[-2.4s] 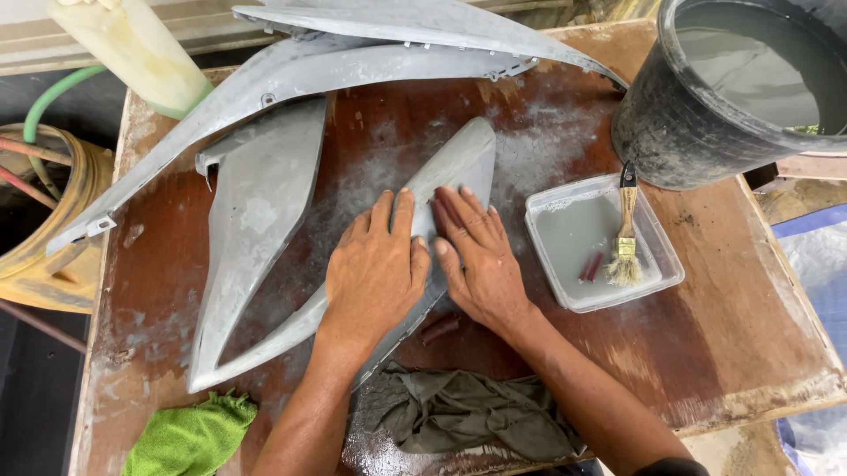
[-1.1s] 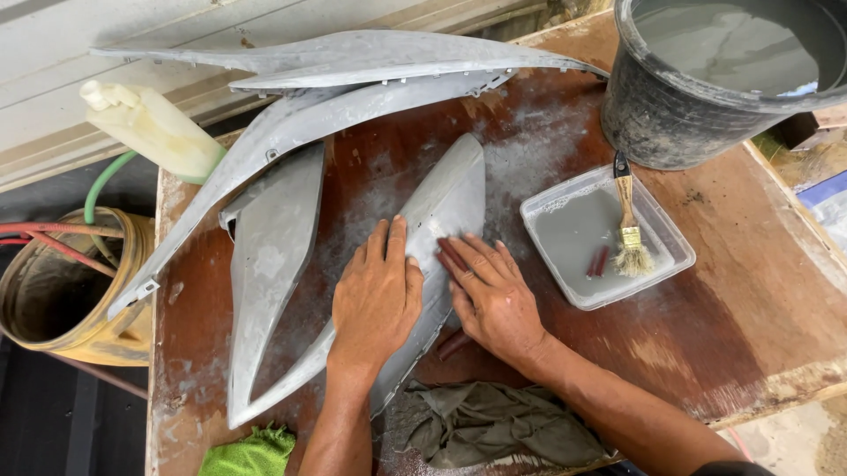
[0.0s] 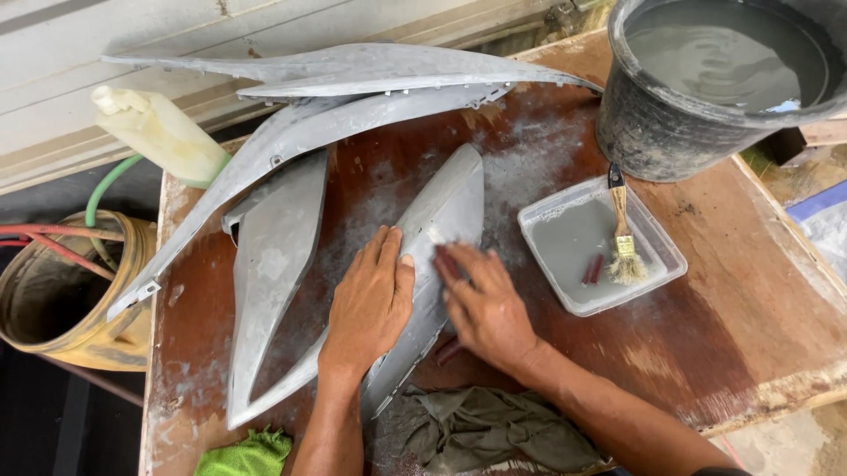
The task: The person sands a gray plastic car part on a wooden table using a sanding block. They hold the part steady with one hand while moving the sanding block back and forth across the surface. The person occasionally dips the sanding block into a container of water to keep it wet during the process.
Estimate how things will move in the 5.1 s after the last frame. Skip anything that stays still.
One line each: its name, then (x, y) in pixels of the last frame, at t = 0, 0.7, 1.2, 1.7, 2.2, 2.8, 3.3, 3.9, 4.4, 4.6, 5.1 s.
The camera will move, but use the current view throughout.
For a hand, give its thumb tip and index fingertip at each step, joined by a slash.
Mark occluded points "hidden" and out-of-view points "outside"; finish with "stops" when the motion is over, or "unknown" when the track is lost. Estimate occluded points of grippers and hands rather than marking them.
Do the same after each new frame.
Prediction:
dark red sanding block: (447, 264) (442, 259) (425, 280) (404, 287) (402, 287) (408, 284) (403, 284) (404, 278) (406, 264) (386, 284) (405, 254)
gray zigzag plastic fairing panel: (421, 258) (396, 272) (387, 283) (384, 285) (382, 285) (384, 284) (386, 283) (382, 283) (383, 283) (378, 283) (385, 279)
left hand: (402, 261)/(394, 233) (363, 271)/(373, 253) (362, 266)/(367, 270) (361, 266)/(366, 272) (358, 265)/(364, 275) (359, 264)/(364, 278) (362, 264)/(368, 279) (360, 263)/(367, 283) (361, 265)/(367, 284) (357, 263)/(367, 278) (356, 264)/(365, 270)
right hand: (447, 290)/(439, 272) (442, 284)/(434, 264) (431, 303)/(416, 287) (412, 308)/(389, 290) (414, 306)/(387, 290) (419, 305)/(394, 289) (408, 308)/(384, 291) (412, 296)/(390, 276) (410, 287)/(392, 261) (395, 304)/(372, 284) (408, 275)/(390, 255)

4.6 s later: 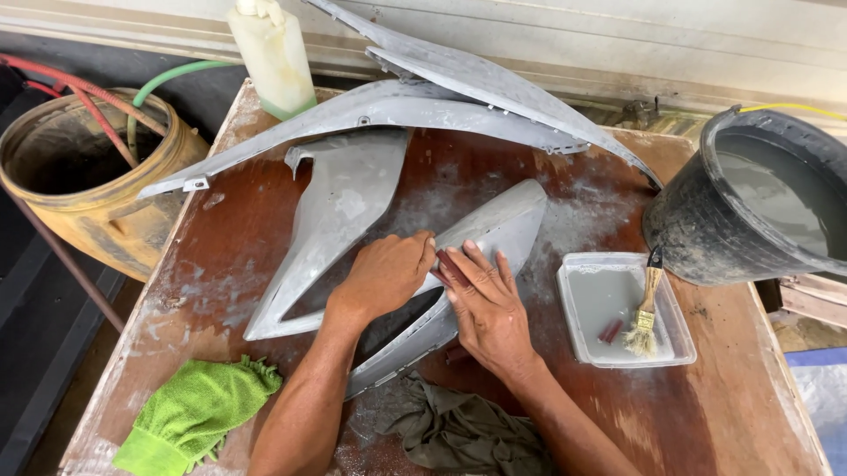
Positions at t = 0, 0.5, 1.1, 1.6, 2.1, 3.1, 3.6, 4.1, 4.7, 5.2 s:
dark red sanding block: (450, 268) (476, 250) (505, 232) (490, 258) (500, 267) (491, 274) (494, 263) (485, 271) (489, 256) (493, 249)
gray zigzag plastic fairing panel: (438, 266) (445, 265) (453, 258) (452, 260) (460, 255) (460, 260) stops
left hand: (435, 239)/(424, 258) (434, 240)/(425, 251) (436, 240)/(430, 246) (438, 243)/(432, 249) (451, 284)/(432, 234) (453, 294)/(436, 230) stops
right hand: (449, 289)/(439, 262) (471, 269)/(463, 245) (495, 251)/(495, 224) (478, 281)/(477, 255) (485, 287)/(487, 264) (486, 292)/(482, 269) (483, 285)/(483, 261) (474, 291)/(474, 267) (480, 275)/(481, 250) (482, 269)/(484, 241)

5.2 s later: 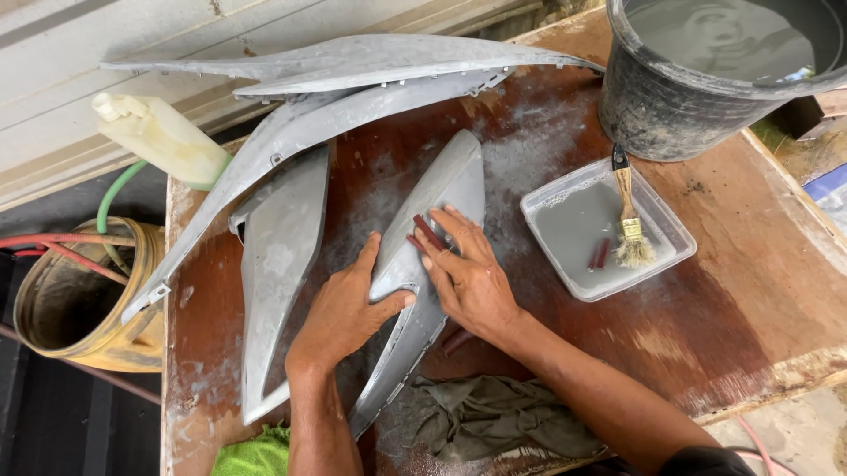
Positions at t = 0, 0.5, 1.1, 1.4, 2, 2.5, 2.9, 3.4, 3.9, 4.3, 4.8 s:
dark red sanding block: (427, 234) (422, 246) (415, 257) (426, 237) (431, 256) (443, 238) (474, 224) (458, 246) (449, 243) (486, 235) (498, 230)
gray zigzag plastic fairing panel: (401, 260) (401, 262) (398, 261) (402, 262) (401, 262) (407, 261) (412, 260) (413, 259) (412, 256) (426, 253) (386, 261)
left hand: (410, 298)/(372, 238) (410, 298)/(372, 239) (410, 297)/(371, 239) (410, 298)/(372, 238) (412, 296)/(371, 241) (413, 297)/(371, 241) (413, 294)/(372, 241) (406, 289)/(372, 243) (408, 289)/(372, 240) (427, 287)/(402, 241) (564, 262)/(548, 238)
right hand: (427, 260)/(415, 231) (421, 272)/(407, 244) (420, 283)/(403, 258) (429, 260)/(415, 237) (433, 282)/(420, 259) (444, 265)/(433, 237) (468, 249)/(468, 220) (453, 272)/(447, 249) (450, 273)/(440, 245) (490, 263)/(477, 238) (569, 235)/(564, 225)

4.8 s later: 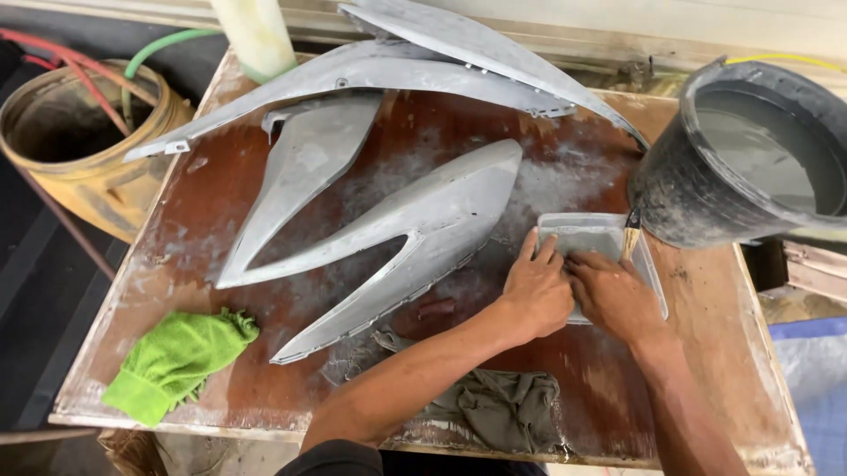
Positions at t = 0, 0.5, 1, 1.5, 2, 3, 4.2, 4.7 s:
dark red sanding block: (528, 242) (543, 242) (559, 242) (459, 236) (457, 238) (441, 243) (441, 229) (432, 235)
gray zigzag plastic fairing panel: (421, 216) (421, 216) (421, 216) (429, 230) (425, 229) (419, 234) stops
left hand: (560, 298)/(554, 275) (563, 309)/(551, 298) (520, 252)/(521, 226) (417, 225)/(414, 197) (418, 246)/(408, 197) (404, 252)/(413, 196) (410, 260)/(415, 194) (409, 260)/(414, 200)
right hand: (571, 281)/(568, 273) (582, 296)/(572, 272) (560, 257)/(550, 239) (455, 256)/(450, 234) (449, 258)/(444, 232) (440, 263)/(431, 239) (436, 250)/(427, 224) (425, 253)/(417, 229)

